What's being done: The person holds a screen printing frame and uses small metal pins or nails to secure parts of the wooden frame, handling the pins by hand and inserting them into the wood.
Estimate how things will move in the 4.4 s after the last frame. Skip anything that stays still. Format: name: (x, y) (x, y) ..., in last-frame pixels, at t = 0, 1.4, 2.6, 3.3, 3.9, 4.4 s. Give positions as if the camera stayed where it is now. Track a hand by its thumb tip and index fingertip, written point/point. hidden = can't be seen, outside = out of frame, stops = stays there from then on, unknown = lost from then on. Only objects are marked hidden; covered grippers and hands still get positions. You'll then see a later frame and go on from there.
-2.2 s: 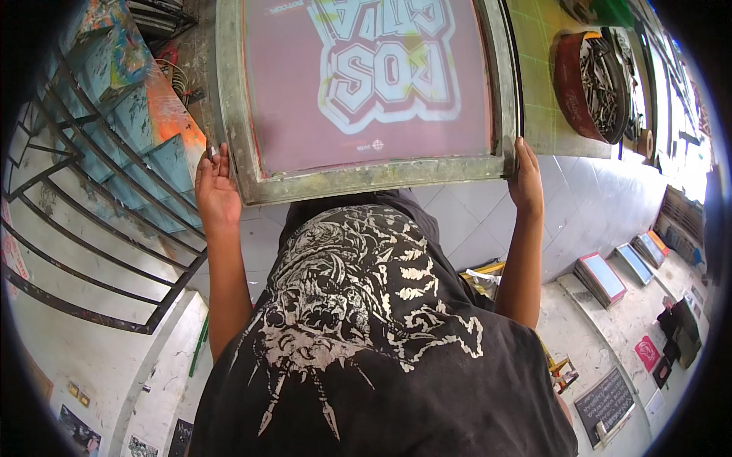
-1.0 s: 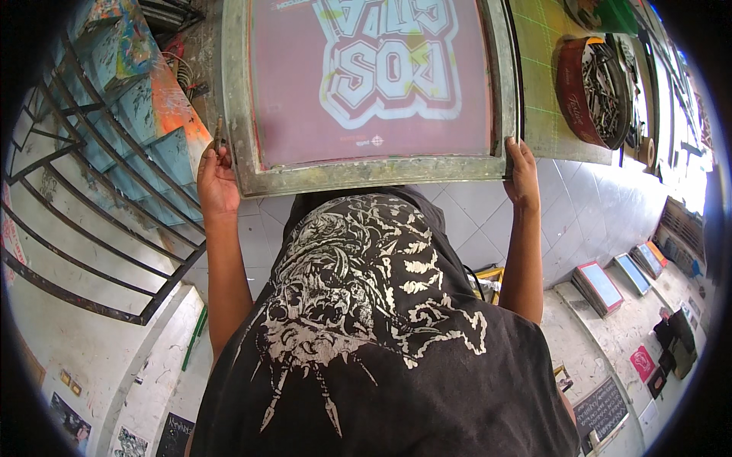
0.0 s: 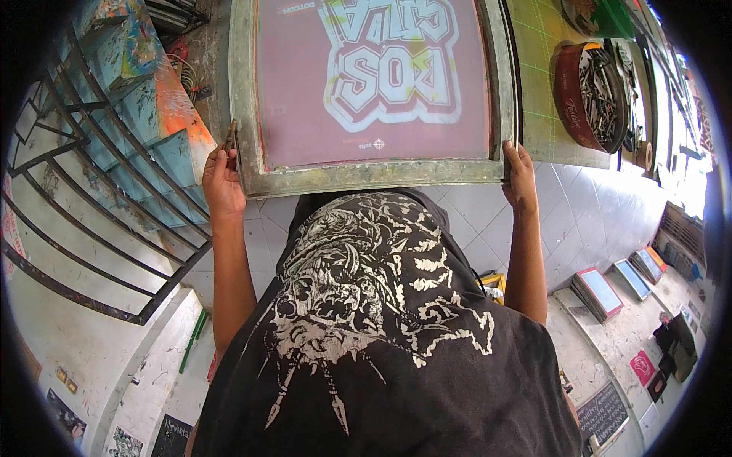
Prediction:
screen printing frame with pink mesh: (372, 45) (370, 33) (384, 21) stops
long metal bolt with nut: (231, 137) (224, 150) (374, 192) (306, 137) (300, 121) (300, 121)
long metal bolt with nut: hidden hidden (384, 197) (387, 199) (318, 165) (156, 161)
left hand: (220, 152)/(223, 145) (216, 164)/(215, 158) (360, 204)/(360, 193) (302, 114)/(299, 114) (291, 149)/(292, 128) (156, 163)/(156, 155)
right hand: (508, 141)/(497, 143) (505, 152)/(496, 147) (400, 195)/(406, 185) (411, 194)/(410, 183) (343, 165)/(346, 160) (163, 167)/(168, 160)

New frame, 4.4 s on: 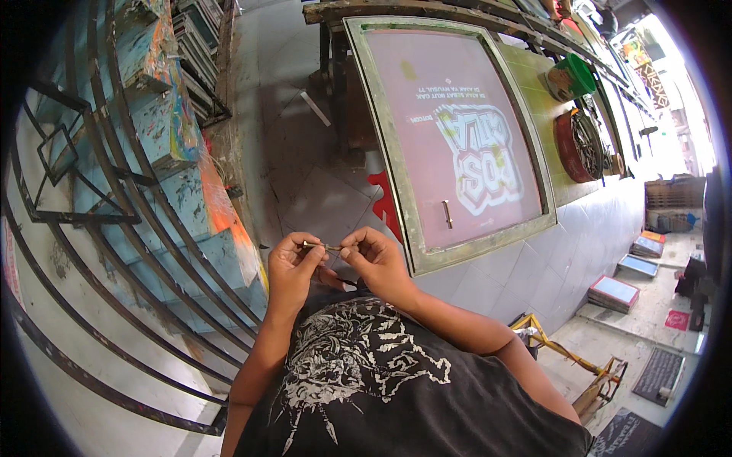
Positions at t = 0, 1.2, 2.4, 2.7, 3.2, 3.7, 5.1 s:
long metal bolt with nut: (324, 246) (337, 82) (342, 38) (346, 38) (347, 40) (336, 39) (345, 38)
left hand: (321, 248)/(318, 240) (333, 82)/(338, 79) (344, 34)/(345, 37) (347, 36)/(350, 38) (346, 35)/(349, 38) (334, 36)/(338, 38) (343, 33)/(346, 37)
right hand: (342, 251)/(345, 245) (347, 90)/(349, 91) (342, 50)/(340, 54) (340, 47)/(338, 52) (342, 45)/(338, 49) (340, 42)/(334, 46) (337, 47)/(331, 51)

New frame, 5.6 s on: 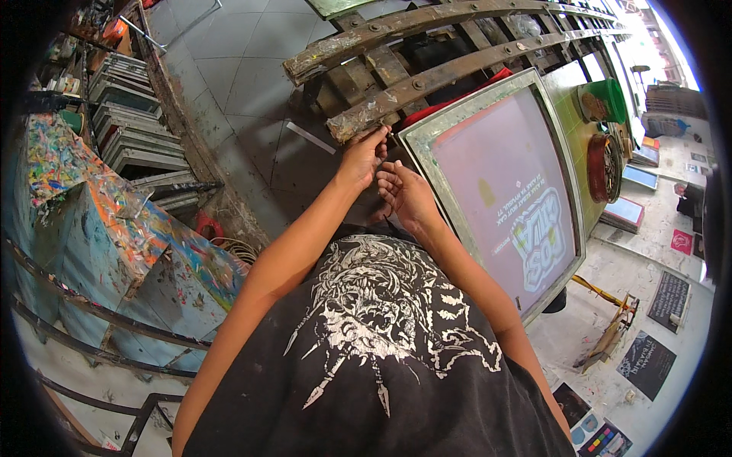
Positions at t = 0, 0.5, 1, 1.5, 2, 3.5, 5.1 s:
long metal bolt with nut: (388, 134) (384, 145) (385, 144) (386, 144) (391, 137) (388, 149) (470, 189)
left hand: (383, 127)/(389, 129) (382, 139)/(387, 142) (376, 141)/(379, 144) (378, 137)/(381, 140) (387, 129)/(385, 140) (382, 144)/(385, 145) (467, 187)/(472, 178)
right hand: (397, 162)/(384, 166) (392, 157)/(386, 161) (393, 155)/(386, 160) (394, 153)/(387, 159) (393, 161)/(381, 166) (417, 206)/(411, 201) (511, 303)/(515, 301)

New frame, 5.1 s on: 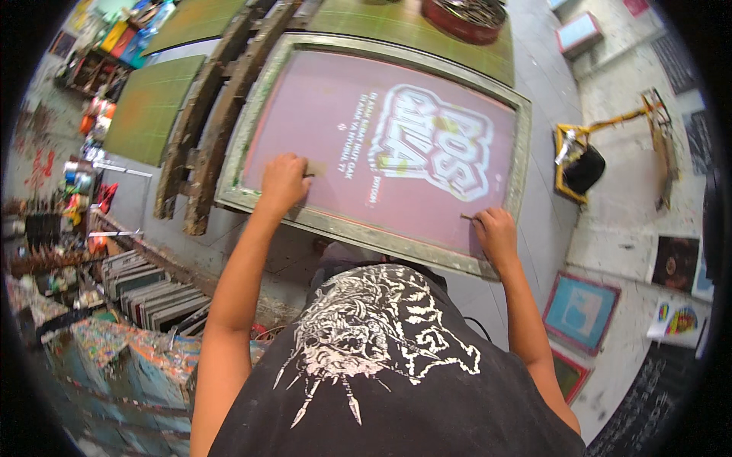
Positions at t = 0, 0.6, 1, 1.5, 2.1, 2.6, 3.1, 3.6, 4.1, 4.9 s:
long metal bolt with nut: (470, 218) (287, 130) (270, 34) (274, 32) (170, 110) (157, 136) (144, 158) (152, 158) (159, 153) (173, 145)
left hand: (305, 176)/(303, 166) (297, 151)/(298, 144) (210, 235)/(210, 230) (248, 293)/(251, 293) (204, 123)/(207, 112) (203, 128)/(212, 125) (197, 146)/(205, 142) (202, 148)/(207, 144) (214, 147)/(219, 145) (221, 145)/(226, 142)
right hand: (477, 224)/(479, 218) (327, 137)/(329, 133) (299, 37)/(304, 35) (297, 37)/(300, 35) (229, 107)/(233, 108) (226, 140)/(228, 125) (208, 168)/(211, 146) (217, 175)/(224, 148) (217, 164)/(225, 143) (230, 153)/(238, 141)

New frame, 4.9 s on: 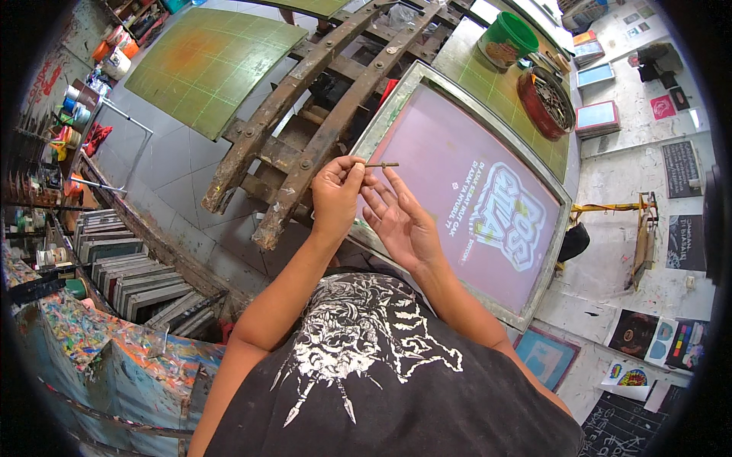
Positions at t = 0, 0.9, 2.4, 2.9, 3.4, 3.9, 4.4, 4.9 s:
long metal bolt with nut: (380, 166) (391, 160) (417, 61) (507, 194) (540, 333) (562, 325) (575, 304) (592, 237)
long metal bolt with nut: (413, 222) (413, 222) (413, 222) (413, 222) (410, 216) (497, 170) (546, 143) (553, 158)
left hand: (359, 164)/(364, 163) (377, 155)/(371, 145) (293, 251)/(298, 239) (395, 230)/(398, 209) (403, 218)/(404, 214) (538, 181)/(536, 179) (540, 155)/(540, 154) (593, 236)/(589, 230)
right hand: (403, 192)/(382, 170) (404, 165)/(407, 161) (422, 63)/(425, 65) (509, 203)/(503, 204) (540, 339)/(538, 340) (561, 333)/(560, 333) (575, 310)/(574, 311) (595, 243)/(593, 244)

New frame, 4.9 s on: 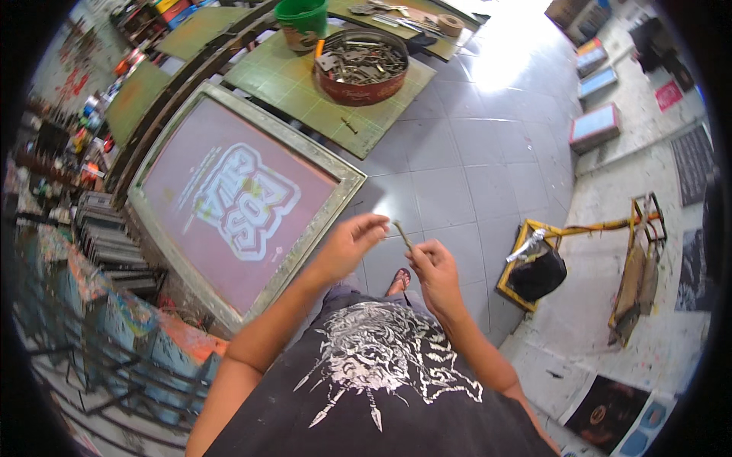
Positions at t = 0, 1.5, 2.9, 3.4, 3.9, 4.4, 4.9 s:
screen printing frame with pink mesh: (232, 201) (235, 209) hidden (137, 194) (155, 207) (158, 211) (160, 229)
long metal bolt with nut: (404, 236) (349, 144) (352, 88) (331, 125) (317, 138) (344, 124) (351, 121)
left hand: (381, 229)/(388, 222) (194, 275)/(189, 292) unknown
right hand: (415, 249)/(415, 251) (348, 140)/(343, 135) (361, 80)/(360, 71) (334, 116)/(334, 113) (321, 129)/(322, 124) (346, 116)/(350, 113) (356, 118)/(360, 114)

